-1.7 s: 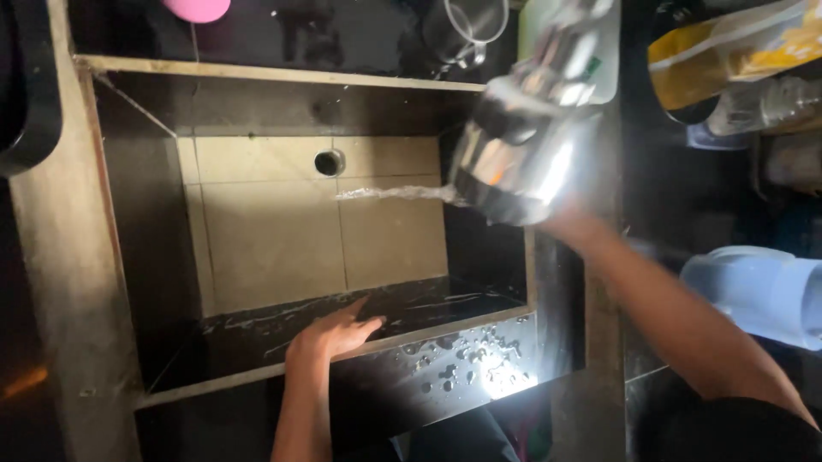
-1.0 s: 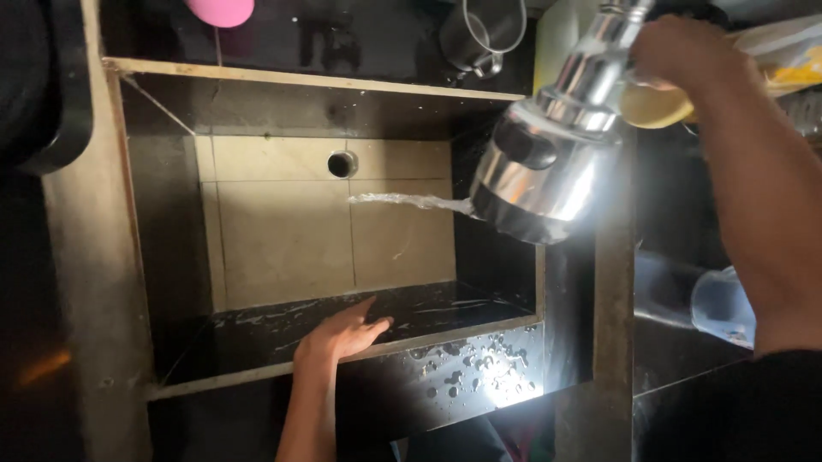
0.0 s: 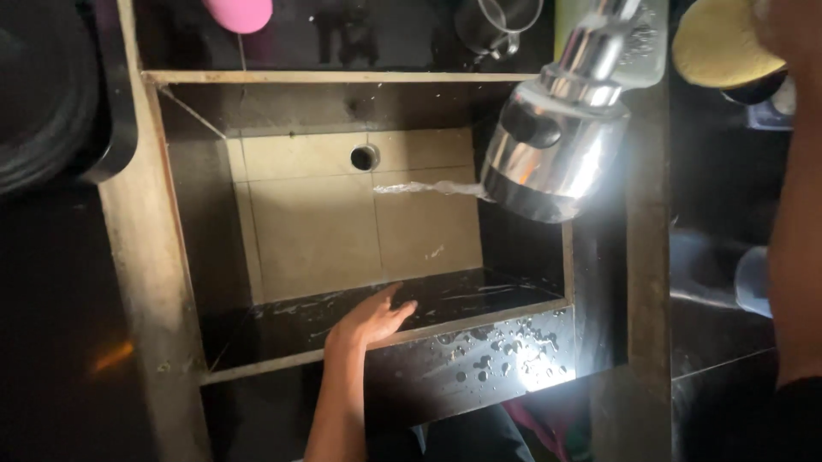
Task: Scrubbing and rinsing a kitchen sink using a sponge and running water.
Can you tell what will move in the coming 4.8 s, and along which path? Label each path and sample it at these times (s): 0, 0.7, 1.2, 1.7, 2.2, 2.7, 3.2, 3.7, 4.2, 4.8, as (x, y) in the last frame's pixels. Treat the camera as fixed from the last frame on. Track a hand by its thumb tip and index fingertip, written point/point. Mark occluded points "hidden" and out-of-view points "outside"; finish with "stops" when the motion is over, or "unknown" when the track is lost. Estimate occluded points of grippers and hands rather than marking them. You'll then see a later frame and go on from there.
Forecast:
yellow sponge with green scouring pad: (621, 140) (514, 238) (468, 256) (443, 236) (506, 110) (513, 200) (524, 218) (535, 228) (488, 167) (493, 119)
left hand: (414, 307)/(396, 286) (466, 231)/(466, 208) (436, 220)/(430, 207) (435, 230)/(423, 224) (423, 252)/(402, 225) (439, 265)/(414, 226) (438, 270)/(412, 233) (440, 276)/(413, 237) (447, 288)/(429, 294) (441, 267)/(410, 270)

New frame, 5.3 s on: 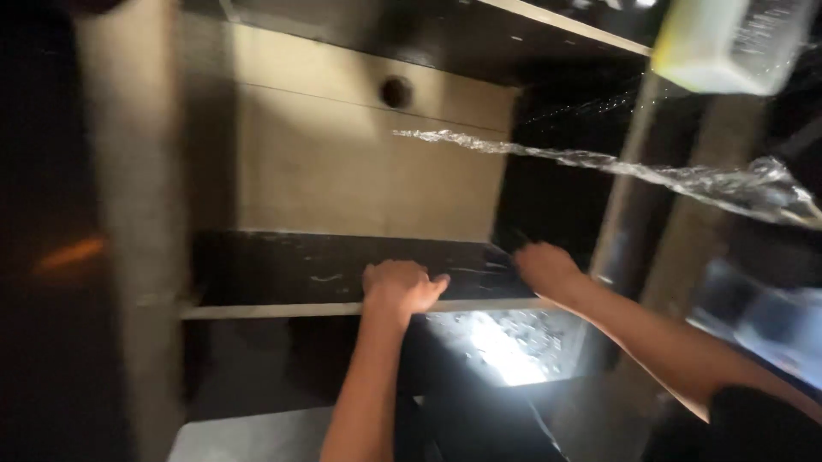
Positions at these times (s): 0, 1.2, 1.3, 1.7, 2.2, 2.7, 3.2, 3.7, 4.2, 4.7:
yellow sponge with green scouring pad: (520, 243) (225, 71) (220, 100) (223, 203) (219, 247) (249, 126) outside outside (248, 75) (263, 199)
left hand: (447, 279)/(418, 281) (270, 287)/(269, 302) (268, 289)/(267, 304) (250, 297)/(254, 309) (242, 315)/(255, 307) (250, 288)/(234, 277) (283, 201)/(275, 194) (282, 195)/(276, 193) stops
right hand: (524, 267)/(527, 269) (208, 107)/(218, 94) (204, 113)/(225, 89) (249, 227)/(225, 190) (257, 257)/(227, 262) (252, 120)/(258, 105) (250, 53)/(259, 41) (223, 20)/(238, 7) (243, 92)/(247, 91) (257, 202)/(267, 196)

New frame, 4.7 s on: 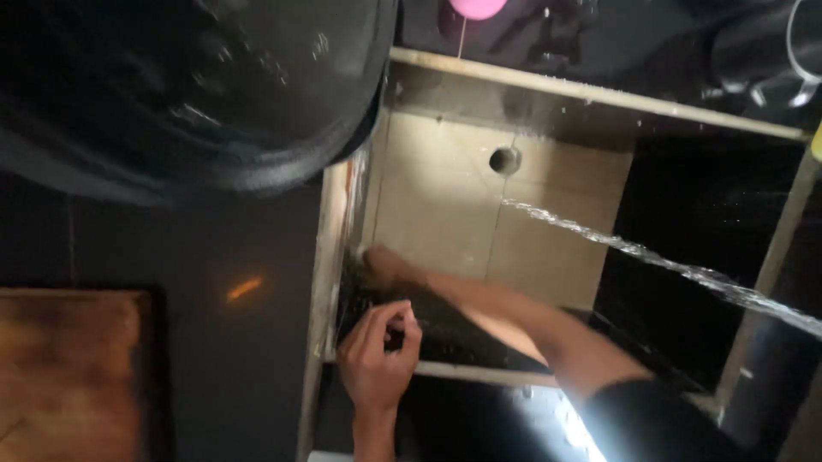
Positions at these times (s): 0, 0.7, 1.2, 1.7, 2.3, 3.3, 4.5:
yellow sponge with green scouring pad: (366, 263) (492, 137) (424, 112) (392, 90) (476, 72) (630, 144) (601, 316)
left hand: (405, 312)/(403, 306) (394, 319)/(385, 306) (391, 309)/(380, 293) (393, 301)/(379, 281) (398, 310)/(381, 290) (418, 311)/(395, 295) (451, 331)/(417, 294)
right hand: (361, 266)/(369, 260) (504, 106)/(481, 108) (404, 123)/(430, 109) (408, 85)/(418, 76) (469, 69)/(482, 70) (623, 145)/(627, 136) (620, 318)/(586, 309)

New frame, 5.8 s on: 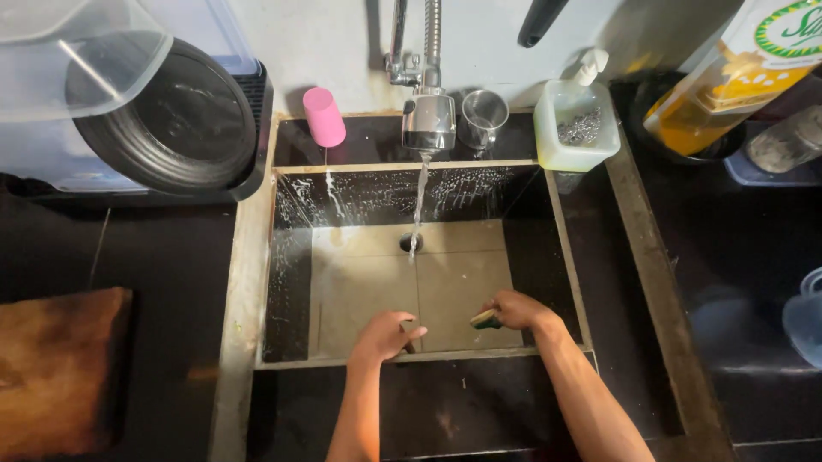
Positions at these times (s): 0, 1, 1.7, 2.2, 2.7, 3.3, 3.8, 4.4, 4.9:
yellow sponge with green scouring pad: (487, 318) (487, 319) (488, 318) (486, 319) (486, 321) (482, 333) (482, 334) (480, 335) (515, 331)
left hand: (425, 332)/(411, 321) (418, 327)/(407, 312) (418, 326)/(407, 312) (417, 327)/(405, 312) (417, 329)/(405, 314) (405, 320)/(401, 323) (400, 319)/(393, 332) stops
right hand: (494, 316)/(478, 317) (498, 315)/(480, 315) (499, 314)/(479, 314) (498, 316)/(476, 314) (495, 316)/(476, 317) (483, 326)/(479, 330) (478, 326)/(474, 329) (471, 342)/(478, 337) (519, 336)/(521, 329)

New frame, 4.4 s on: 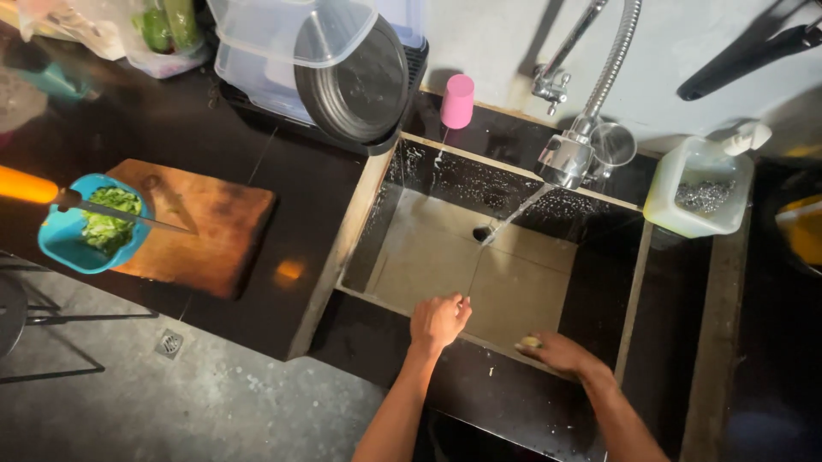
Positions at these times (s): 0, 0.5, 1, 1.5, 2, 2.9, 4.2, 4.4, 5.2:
yellow sponge with green scouring pad: (530, 345) (562, 357) (548, 343) (561, 342) (569, 338) (576, 338) (576, 357) (567, 360) (570, 356)
left hand: (467, 299)/(458, 306) (467, 300)/(457, 307) (470, 299)/(459, 307) (472, 305)/(456, 316) (466, 315)/(455, 318) (468, 313)/(457, 321) (521, 258)/(518, 265) (534, 216)/(538, 219) (510, 200)/(515, 214)
right hand: (520, 347)/(526, 346) (564, 363)/(568, 358) (548, 349)/(555, 339) (557, 347)/(575, 340) (563, 340)/(585, 342) (571, 337)/(587, 344) (569, 356)/(589, 362) (560, 363)/(574, 365) (563, 363)/(579, 370)

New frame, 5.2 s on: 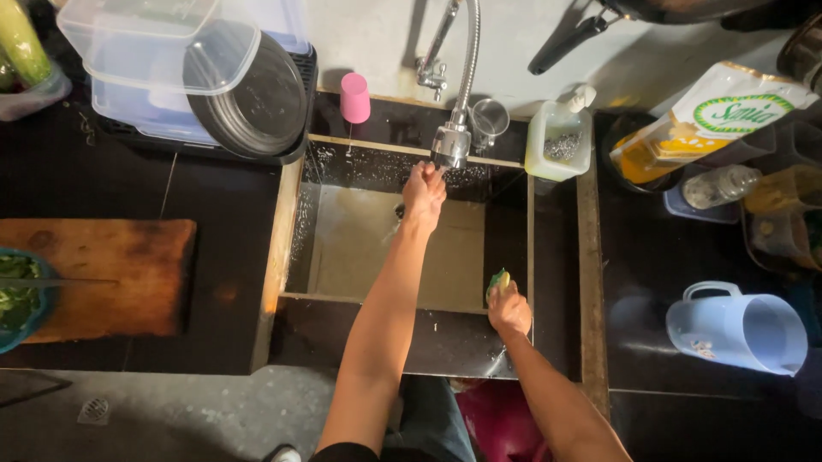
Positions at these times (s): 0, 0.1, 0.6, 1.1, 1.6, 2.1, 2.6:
left hand: (422, 162)/(429, 173) (424, 161)/(432, 171) (424, 155)/(429, 176) (403, 155)/(434, 171) (387, 165)/(423, 171) (410, 142)/(434, 153) (413, 183)/(421, 205)

